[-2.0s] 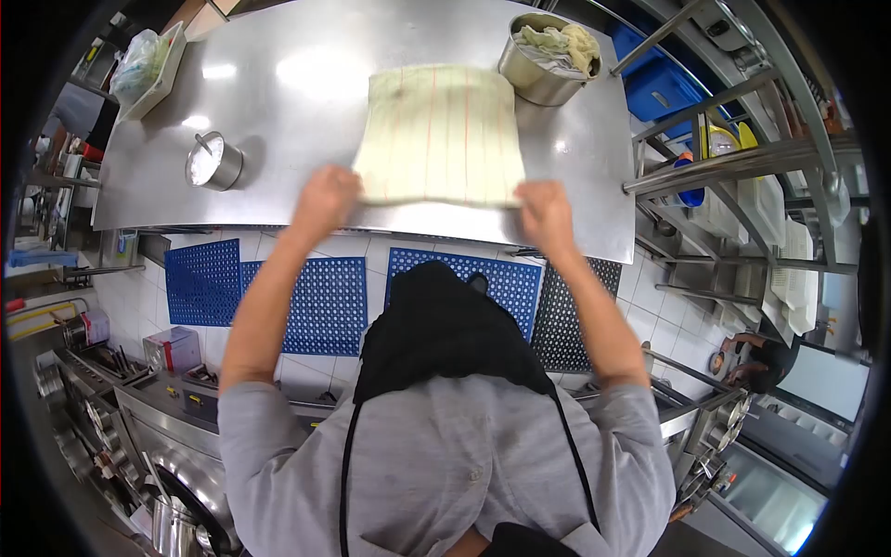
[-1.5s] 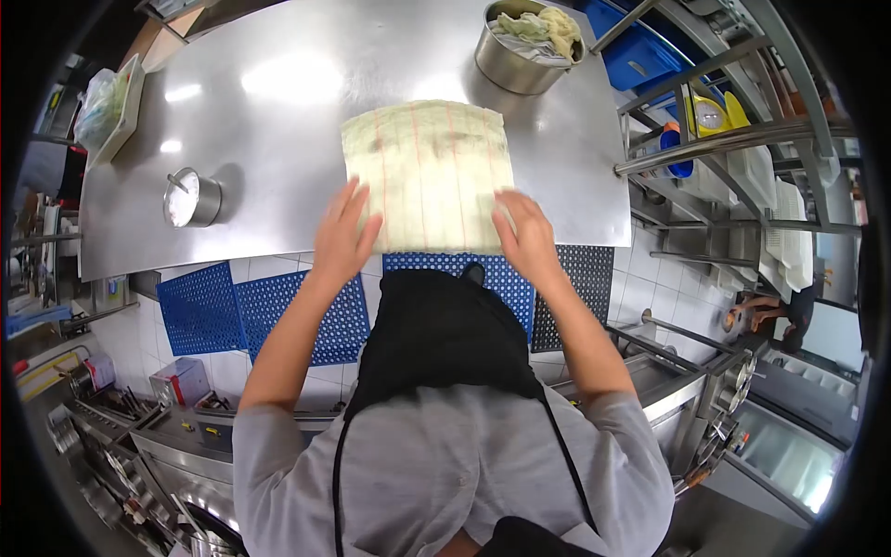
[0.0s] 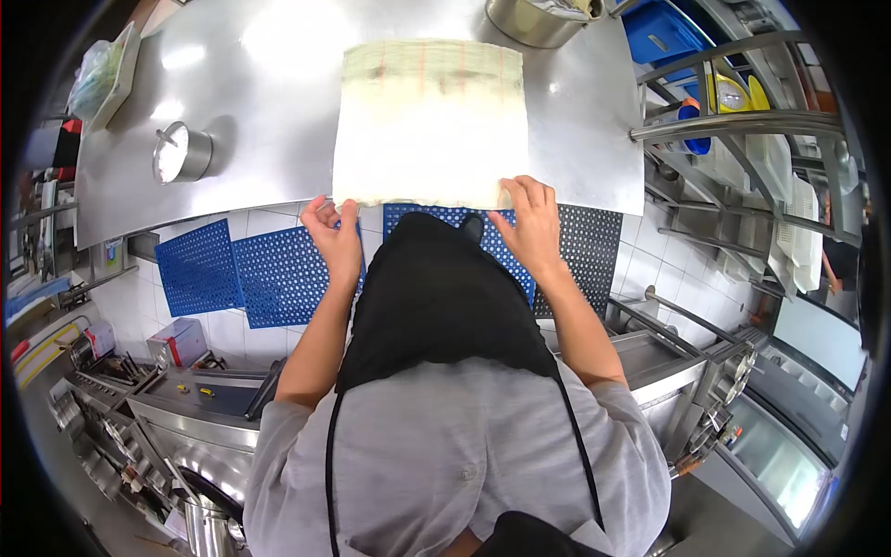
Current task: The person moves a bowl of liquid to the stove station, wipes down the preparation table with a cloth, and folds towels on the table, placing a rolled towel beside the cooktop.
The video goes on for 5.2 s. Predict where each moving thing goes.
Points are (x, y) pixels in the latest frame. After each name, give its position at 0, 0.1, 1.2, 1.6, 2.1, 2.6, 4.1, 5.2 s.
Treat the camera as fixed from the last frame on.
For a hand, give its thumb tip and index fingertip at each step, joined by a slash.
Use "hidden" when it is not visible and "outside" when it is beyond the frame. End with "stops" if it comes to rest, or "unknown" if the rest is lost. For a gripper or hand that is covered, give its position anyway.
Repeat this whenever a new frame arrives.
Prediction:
pale green towel with orange stripes: (432, 125) (430, 126) (432, 120) (435, 90) (482, 123) (487, 105) (439, 121) (436, 118)
left hand: (349, 203)/(322, 198) (348, 204)/(324, 198) (352, 195)/(352, 177) (256, 89)/(295, 56) (208, 148)/(243, 119) (230, 114)/(222, 97) (378, 142)/(371, 112) (337, 164)/(332, 148)
right hand: (506, 203)/(508, 187) (506, 206)/(505, 192) (512, 201)/(514, 189) (647, 90)/(653, 86) (708, 148)/(731, 144) (724, 145)/(739, 147) (510, 118)/(510, 104) (535, 167)/(544, 182)

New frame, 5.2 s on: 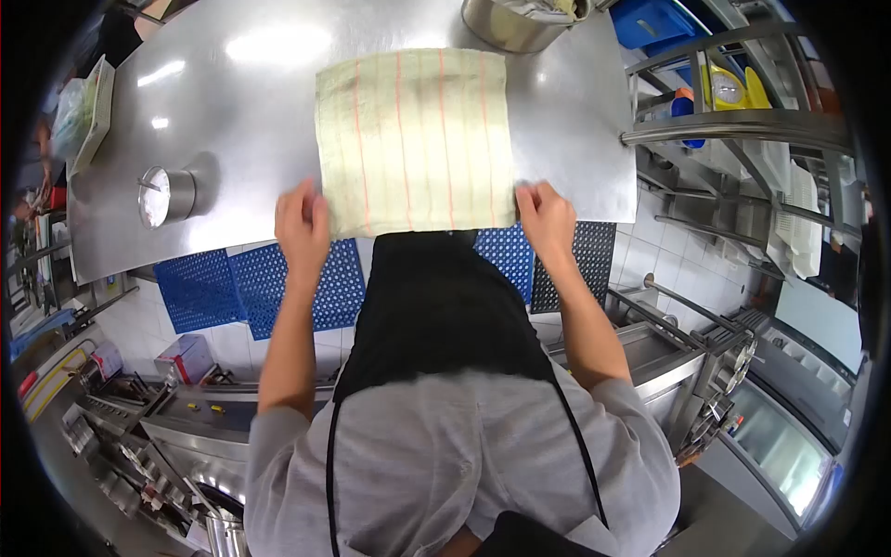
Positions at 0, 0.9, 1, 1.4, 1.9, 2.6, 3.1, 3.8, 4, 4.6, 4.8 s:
pale green towel with orange stripes: (415, 142) (416, 148) (415, 149) (412, 120) stops
left hand: (318, 200)/(311, 184) (336, 238)/(343, 223) (334, 239)/(342, 225) (322, 162)/(325, 160) (322, 153)/(319, 154) (325, 155)/(317, 150) (430, 208)/(425, 164) (384, 187)/(365, 149) (332, 114)/(324, 83) (324, 145)/(329, 128) (326, 174)/(332, 156)
right hand: (521, 187)/(531, 200) (508, 224)/(512, 204) (504, 239)/(505, 214) (516, 140)/(511, 145) (493, 154)/(502, 159) (493, 152)/(509, 159) (466, 201)/(474, 156) (476, 191)/(486, 153) (490, 108)/(494, 84) (504, 153)/(500, 139) (506, 158)/(505, 142)

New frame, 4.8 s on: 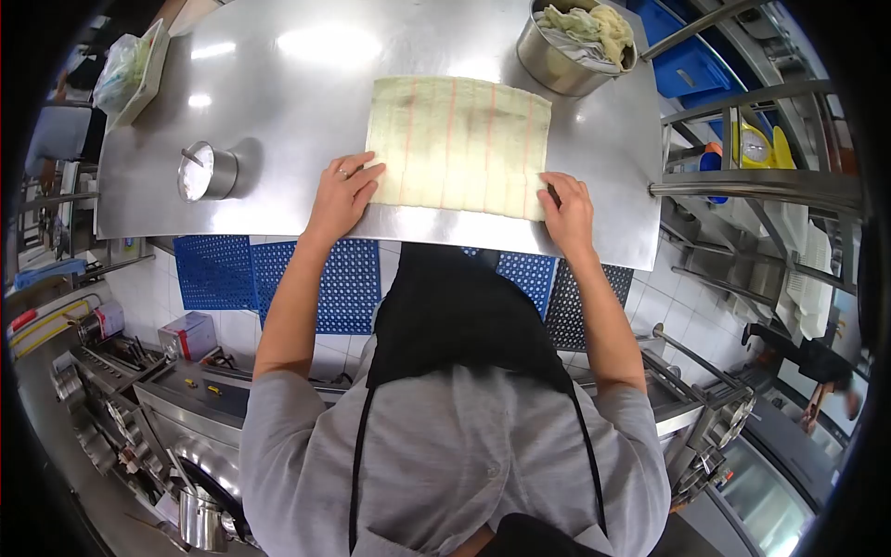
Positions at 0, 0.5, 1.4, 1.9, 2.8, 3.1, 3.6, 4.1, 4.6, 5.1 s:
pale green towel with orange stripes: (457, 146) (460, 145) (470, 156) (470, 159) (471, 158) (470, 158) (470, 156) (475, 157) (464, 177) (467, 178)
left hand: (371, 183)/(380, 167) (374, 190)/(378, 178) (385, 157)/(376, 153) (430, 145)/(419, 110) (478, 126)/(493, 107) (528, 151)/(547, 133) (455, 174)/(451, 134) (418, 129)/(411, 97) (376, 159)/(380, 151) (472, 167)/(467, 126)
right hand: (542, 195)/(543, 180) (531, 208)/(537, 200) (548, 185)/(560, 181) (520, 168)/(541, 146) (551, 178)/(559, 172) (540, 188)/(547, 184) (513, 204)/(537, 174) (541, 148)/(556, 127) (562, 187)/(557, 175) (496, 166)/(516, 128)

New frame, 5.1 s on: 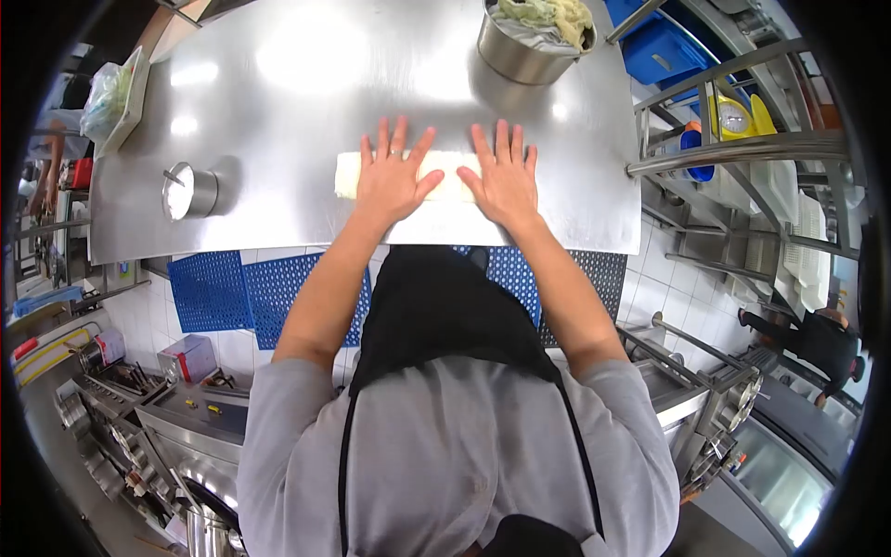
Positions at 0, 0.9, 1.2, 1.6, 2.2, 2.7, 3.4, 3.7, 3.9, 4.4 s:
pale green towel with orange stripes: (434, 175) (429, 171) (431, 172) (478, 175) (500, 182) (487, 180) (521, 158) (486, 111) (494, 155) (496, 180)
left hand: (438, 164)/(430, 124) (353, 148)/(347, 156) (352, 149)/(342, 158) (401, 165)/(387, 143) (418, 204)/(413, 199) (459, 157)/(442, 117) (542, 156)/(534, 137) (512, 61)/(499, 46) (397, 108)/(390, 101) (423, 155)/(404, 156)
right hand: (462, 161)/(480, 121) (504, 136)/(514, 162) (521, 139)/(526, 166) (553, 163)/(559, 171) (581, 201)/(581, 192) (536, 153)/(543, 124) (575, 148)/(561, 133) (532, 195)/(504, 149) (584, 182)/(570, 170) (569, 156)/(575, 176)

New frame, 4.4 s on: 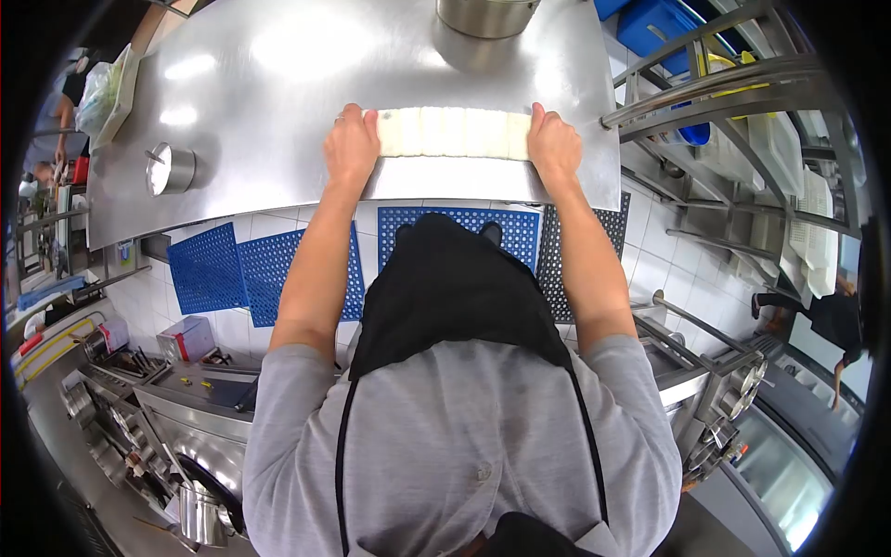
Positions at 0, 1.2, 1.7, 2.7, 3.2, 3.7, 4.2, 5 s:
pale green towel with orange stripes: (452, 132) (439, 110) (446, 105) (427, 122) (433, 115) (396, 113) (303, 127) (280, 130)
large steel pot: (487, 13) (487, 13) (487, 13) (487, 13) (487, 13) (487, 13) (490, 25) (466, 49)
yellow cloth: outside outside outside outside outside outside outside (534, 18)
left hand: (374, 112)/(358, 115) (449, 97)/(449, 94) (446, 79)/(440, 80) (382, 143)/(391, 119) (400, 101)/(412, 100) (414, 88)/(407, 78) (325, 115)/(291, 112) (474, 87)/(453, 29)
right hand: (531, 105)/(543, 127) (402, 149)/(404, 125) (400, 137)/(408, 116) (440, 117)/(449, 98) (464, 63)/(465, 89) (409, 73)/(406, 98) (455, 71)/(465, 62) outside

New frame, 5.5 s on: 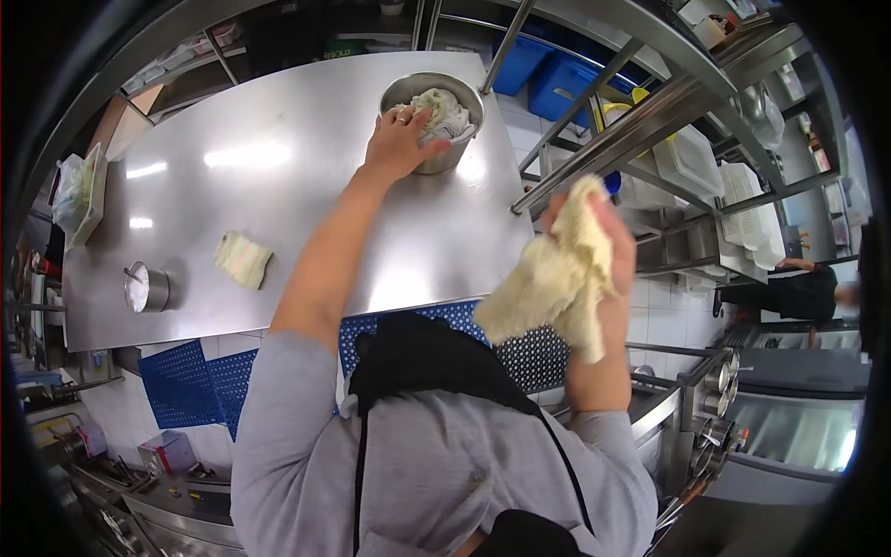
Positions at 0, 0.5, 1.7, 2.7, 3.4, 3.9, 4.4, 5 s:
pale green towel with orange stripes: (244, 259) (244, 259) (249, 262) (488, 195) stops
yellow cloth: (560, 276) (490, 208) (426, 210) (470, 182) stops
crumpled light green cloth: (440, 107) (440, 107) (440, 107) (469, 45) (397, 189) (339, 167) (211, 245) (312, 221)
left hand: (446, 145)/(426, 109) (468, 148)/(456, 126) (270, 266)/(230, 218) (502, 210)/(495, 174) (361, 239)/(373, 224) (196, 304)/(177, 284) (183, 363)/(163, 362) (167, 311)/(152, 291)
right hand: (596, 197)/(577, 191) (542, 160)/(521, 157) (442, 205)/(451, 184) (472, 55)/(471, 49) (407, 222)/(404, 200) (300, 166)/(312, 149) (215, 265)/(210, 237) (305, 221)/(314, 198)

